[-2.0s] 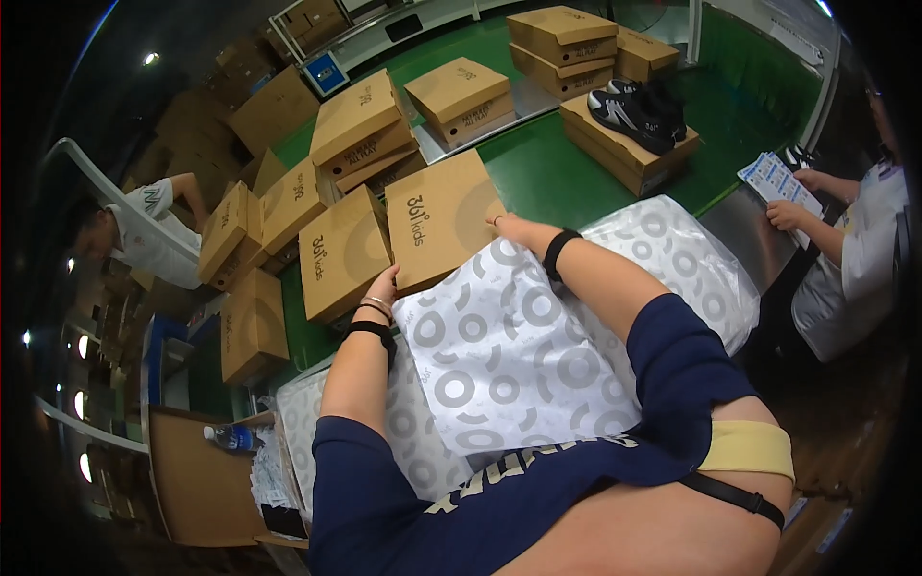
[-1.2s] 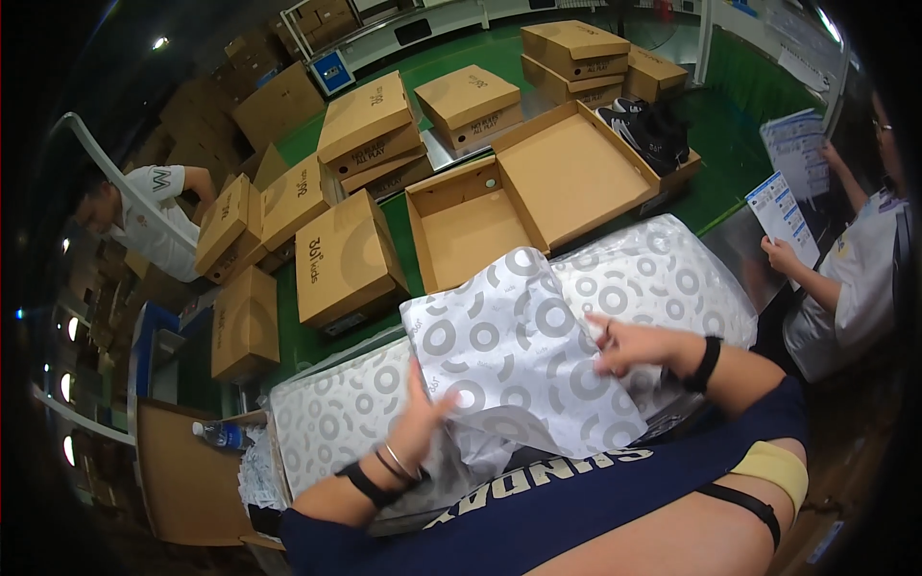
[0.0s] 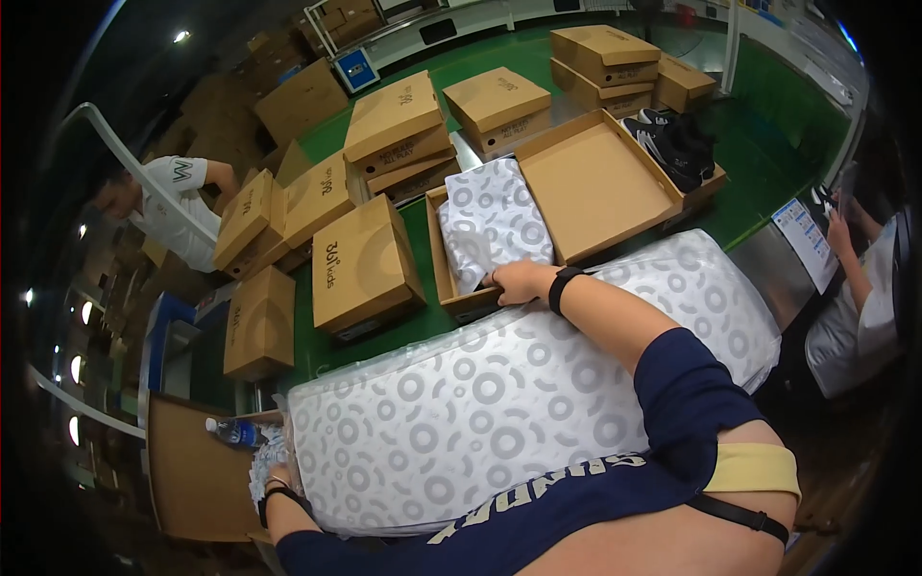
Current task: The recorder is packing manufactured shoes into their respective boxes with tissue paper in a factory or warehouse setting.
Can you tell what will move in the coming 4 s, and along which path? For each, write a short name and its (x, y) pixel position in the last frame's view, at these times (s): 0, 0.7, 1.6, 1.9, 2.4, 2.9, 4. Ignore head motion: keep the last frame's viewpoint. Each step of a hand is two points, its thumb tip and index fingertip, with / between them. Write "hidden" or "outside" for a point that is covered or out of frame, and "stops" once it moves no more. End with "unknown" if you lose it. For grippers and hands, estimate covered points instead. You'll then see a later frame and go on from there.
brown 361 kids shoebox: (530, 216) (530, 216) (529, 224) (484, 239) (441, 238) (408, 255) (408, 255)
brown 361 kids shoebox: (699, 190) (699, 190) (675, 181) (606, 186) (548, 219) stops
black and white sneaker: (663, 150) (663, 150) (663, 150) (616, 148) (587, 179) (486, 466) (483, 436)
black and white sneaker: (687, 140) (687, 140) (687, 140) (644, 139) (575, 179) stops
left hand: (266, 446)/(266, 447) (196, 394)/(204, 394) (532, 250)/(523, 227) (566, 271)/(569, 237) (494, 294)/(482, 265) (458, 395)/(480, 369) (357, 462)/(326, 466)
right hand: (503, 304)/(488, 285) (624, 268)/(638, 255) (709, 209)/(720, 225) (613, 196)/(638, 209) (557, 195)/(560, 180) (530, 297)/(525, 248) (512, 318)/(498, 300)

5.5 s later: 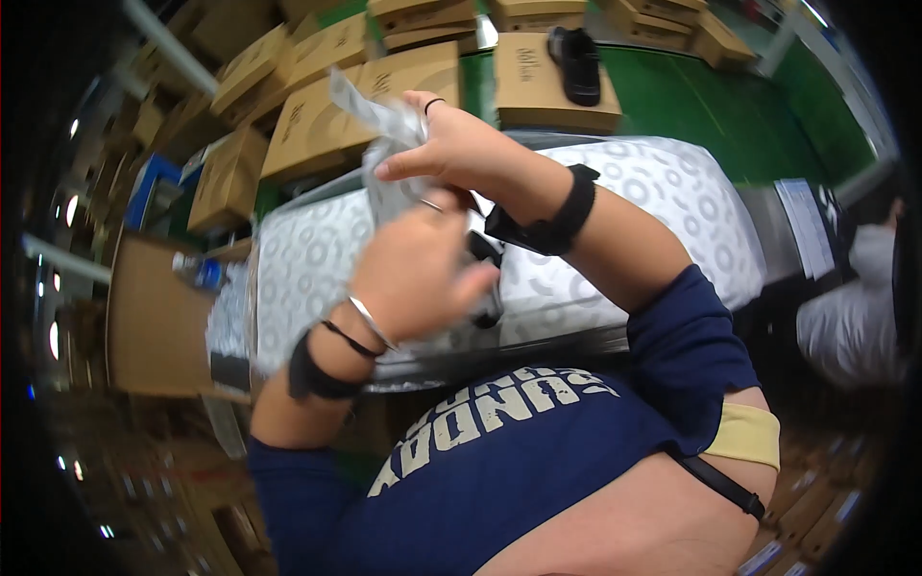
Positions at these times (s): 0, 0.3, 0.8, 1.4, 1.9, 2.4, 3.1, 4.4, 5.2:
brown 361 kids shoebox: (547, 86) (547, 86) (547, 86) (547, 86) (547, 86) (547, 86) (547, 86) (518, 81) (528, 96)
black and white sneaker: (576, 65) (576, 65) (559, 62) (548, 208) (551, 242) (571, 230) (592, 227) hidden hidden
patterned tissue paper sheet: (401, 173) (538, 234) (529, 225) (473, 247) (475, 242) (532, 232) (564, 229) (500, 228) (503, 138)
left hand: (465, 269)/(449, 222) (494, 255)/(511, 206) (506, 254)/(519, 219) (490, 225)/(508, 178) (499, 228)/(508, 188) (530, 209)/(529, 178) (554, 191)/(550, 158) (438, 101)/(462, 124) (438, 142)/(426, 110)
right hand: (402, 159)/(420, 101) (610, 186)/(616, 164) (559, 84)/(580, 62) (580, 275)/(566, 259) (703, 257)/(714, 249) (719, 244)/(727, 238) (722, 202)/(720, 181) (590, 85)/(599, 96) (558, 142)/(549, 131)

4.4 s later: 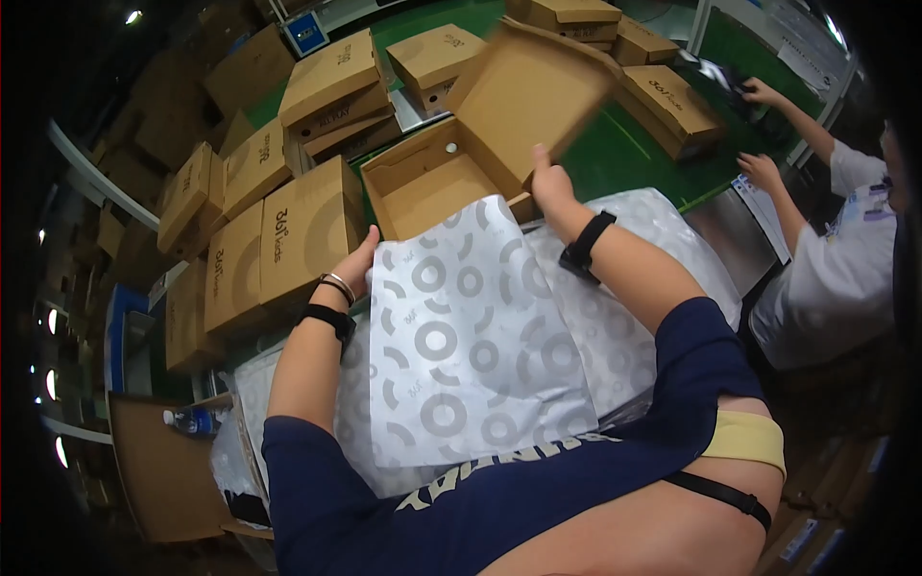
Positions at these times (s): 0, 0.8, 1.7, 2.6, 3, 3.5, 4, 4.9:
brown 361 kids shoebox: (449, 173) (464, 183) (464, 183) (464, 183) (464, 183) (464, 183) (416, 196) (293, 264)
patterned tissue paper sheet: (468, 338) (446, 255) (411, 188) (417, 212) (417, 212) (417, 212) hidden hidden
small white desiccant packet: hidden hidden hidden hidden (210, 436) (233, 292) hidden hidden
left hand: (371, 221)/(402, 235) (378, 296)/(358, 248) (239, 462)/(238, 466) (203, 448)/(198, 440) (212, 445)/(204, 440) (219, 290)/(218, 280) (372, 223)/(367, 236) outside
right hand: (526, 156)/(537, 161) (504, 266)/(492, 240) (440, 246)/(426, 234) (570, 243)/(561, 218) (600, 245)/(590, 222) (589, 216)/(606, 195) (491, 239)/(468, 208) (328, 276)/(315, 260)

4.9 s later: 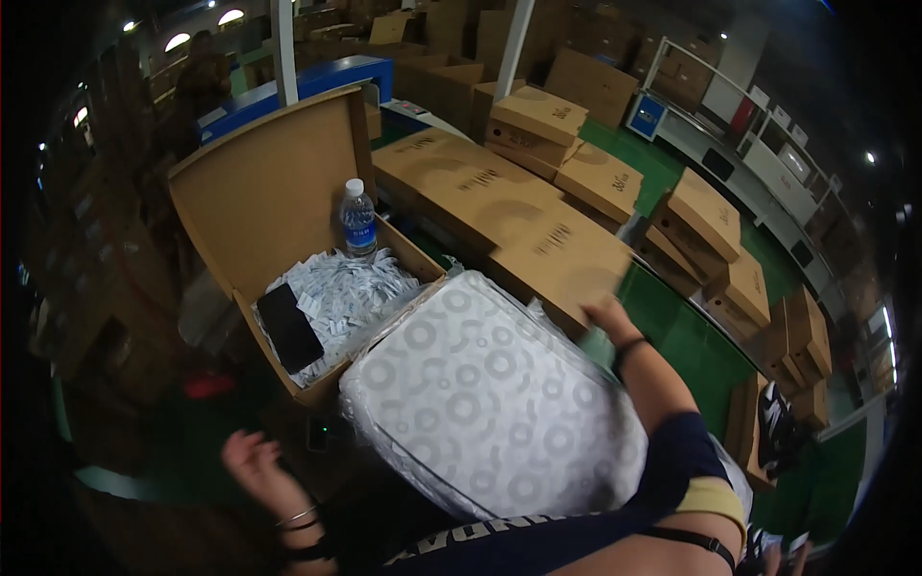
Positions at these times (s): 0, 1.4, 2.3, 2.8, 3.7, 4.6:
brown 361 kids shoebox: (749, 429) (743, 400) (731, 383) stops
black and white sneaker: (775, 428) (765, 364) (732, 490) (607, 458) (610, 475) (610, 475)
black and white sneaker: (795, 436) (776, 397) (756, 392) stops
patterned tissue paper sheet: (490, 403) (490, 403) (490, 403) (490, 403) (512, 367) (595, 440)
left hand: (256, 443)/(239, 427) (639, 509)/(647, 500) (657, 476)/(684, 431) (423, 363)/(398, 337) (535, 401)/(538, 360) (627, 447)/(612, 434)
right hand: (581, 306)/(584, 286) (725, 387)/(724, 410) (791, 490)/(819, 436) (636, 418)/(637, 396) (643, 384)/(638, 367) (643, 419)/(637, 436)

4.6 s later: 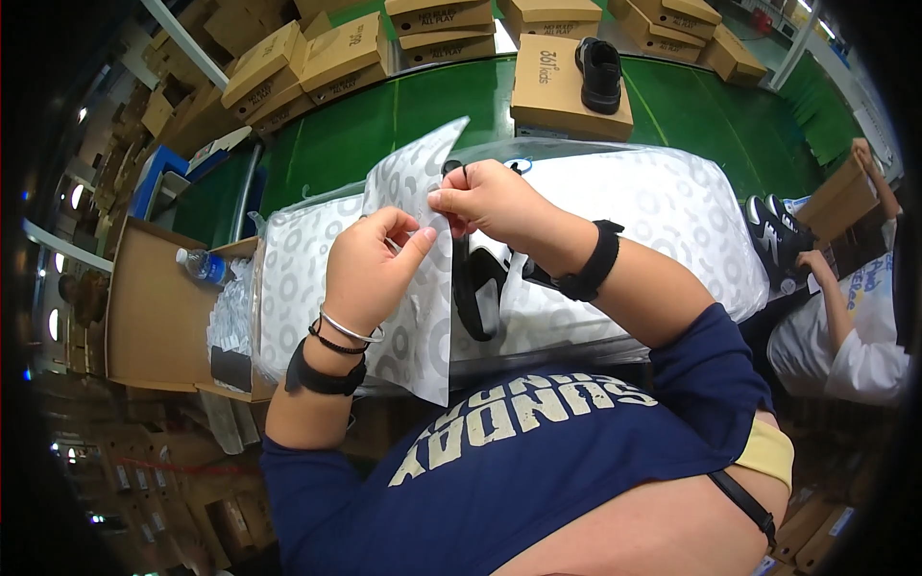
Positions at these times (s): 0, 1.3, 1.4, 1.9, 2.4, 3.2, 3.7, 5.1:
brown 361 kids shoebox: (565, 91) (565, 91) (565, 91) (565, 91) (565, 91) (565, 91) (543, 82) (559, 99)
black and white sneaker: (599, 73) (599, 73) (593, 67) (636, 119) (595, 249) (595, 249) hidden hidden
patterned tissue paper sheet: (415, 252) (542, 250) (540, 249) (531, 238) (544, 233) (538, 192) (512, 231) (524, 214)
left hand: (430, 236)/(414, 235) (595, 270)/(605, 201) (606, 274)/(613, 201) (612, 236)/(630, 204) (506, 267)/(513, 218) (452, 147)/(483, 139) (415, 157)/(414, 149) (473, 262)/(442, 203)
right hand: (427, 196)/(442, 215) (599, 117)/(617, 100) (593, 96)/(612, 72) (676, 117)/(660, 111) (717, 275)/(730, 263) (559, 337)/(565, 323) (581, 131)/(582, 99) (590, 271)/(591, 218)

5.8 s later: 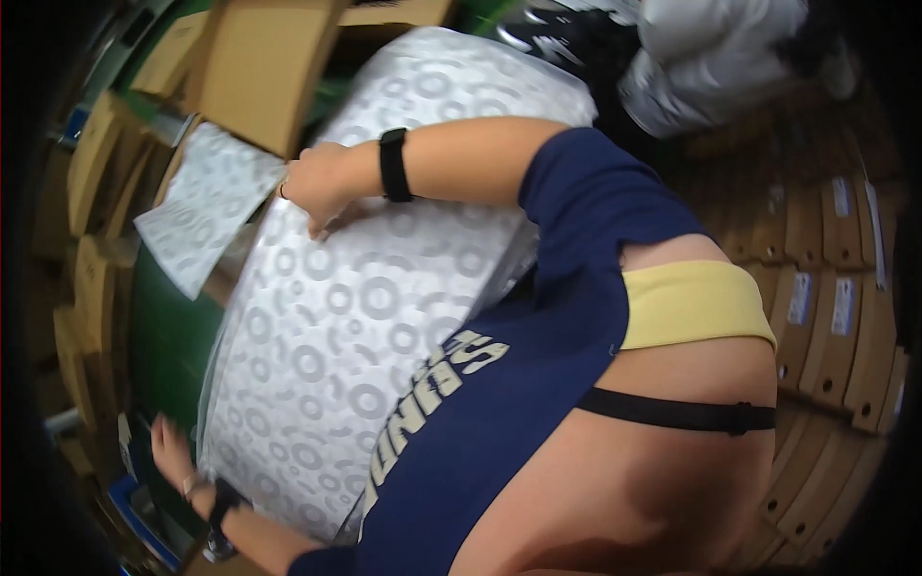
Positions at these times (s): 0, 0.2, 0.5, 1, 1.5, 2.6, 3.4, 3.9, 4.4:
brown 361 kids shoebox: (238, 122) (238, 122) (238, 122) (238, 122) (194, 191) (173, 221) (172, 230) stops
black and white sneaker: outside outside outside outside outside outside (277, 364) (312, 311) (315, 304)
left hand: (168, 417)/(168, 409) (204, 501)/(199, 500) (258, 529)/(255, 531) (161, 469)/(157, 460) (220, 258)/(184, 248) (207, 281)/(178, 273) (260, 425)/(253, 378) (305, 490)/(289, 509) (303, 488)/(285, 500)
right hand: (315, 224)/(302, 192) (340, 241)/(324, 207) (358, 230)/(326, 189) (350, 114)/(354, 93) (274, 144)/(256, 130) (213, 134)/(203, 107) (198, 319)/(182, 300) (249, 297)/(248, 291) (262, 287)/(260, 276)

